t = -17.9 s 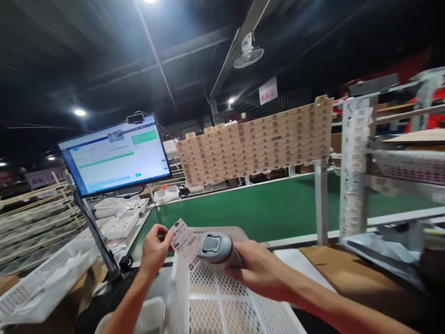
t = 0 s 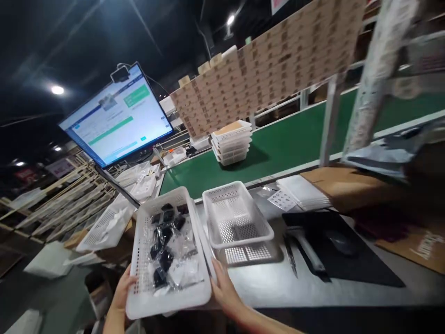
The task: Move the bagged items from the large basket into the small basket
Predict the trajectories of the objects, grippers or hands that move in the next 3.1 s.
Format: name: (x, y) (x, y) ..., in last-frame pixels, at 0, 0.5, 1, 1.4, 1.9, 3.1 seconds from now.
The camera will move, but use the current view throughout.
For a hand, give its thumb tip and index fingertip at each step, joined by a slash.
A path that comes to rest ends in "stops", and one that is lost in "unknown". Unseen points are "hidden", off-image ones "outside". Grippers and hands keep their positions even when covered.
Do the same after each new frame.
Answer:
large white plastic basket: (168, 253) (180, 276) (180, 256) stops
bunch of clear-bagged items: (172, 250) (186, 270) (181, 265) (180, 254) (192, 255) (195, 253)
left hand: (139, 277)/(141, 264) (181, 248)/(169, 244) (163, 248)/(167, 243) (191, 272)/(186, 256) (193, 276)/(197, 269) (189, 260)/(188, 252)
right hand: (212, 279)/(209, 260) (224, 280)/(218, 270) (169, 242)/(160, 235) (161, 236)/(172, 240) (183, 254)/(185, 251) (188, 245)/(177, 239)

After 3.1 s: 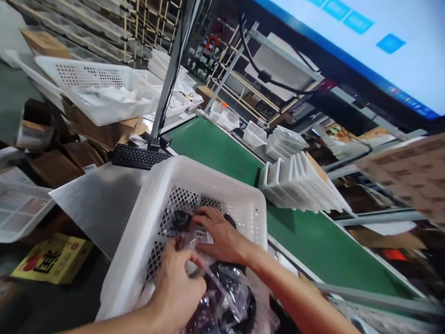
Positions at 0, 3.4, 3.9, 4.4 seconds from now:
bunch of clear-bagged items: (212, 288) hidden hidden outside
right hand: (198, 247)/(190, 223) (190, 257)/(189, 259) (208, 215)/(214, 210) (251, 220)/(249, 208)

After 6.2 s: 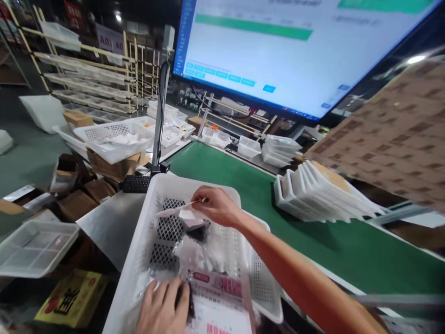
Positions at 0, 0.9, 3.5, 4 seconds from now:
bunch of clear-bagged items: (209, 288) (204, 277) (205, 287) (222, 286)
pink and white paper slips: (182, 213) (211, 224) (270, 235) (272, 246)
left hand: (182, 311)/(186, 286) (179, 218)/(178, 215) (205, 248)/(196, 213) (225, 266)/(242, 256)
right hand: (194, 204)/(192, 206) (225, 212)/(226, 218) (275, 217)/(268, 225) unknown

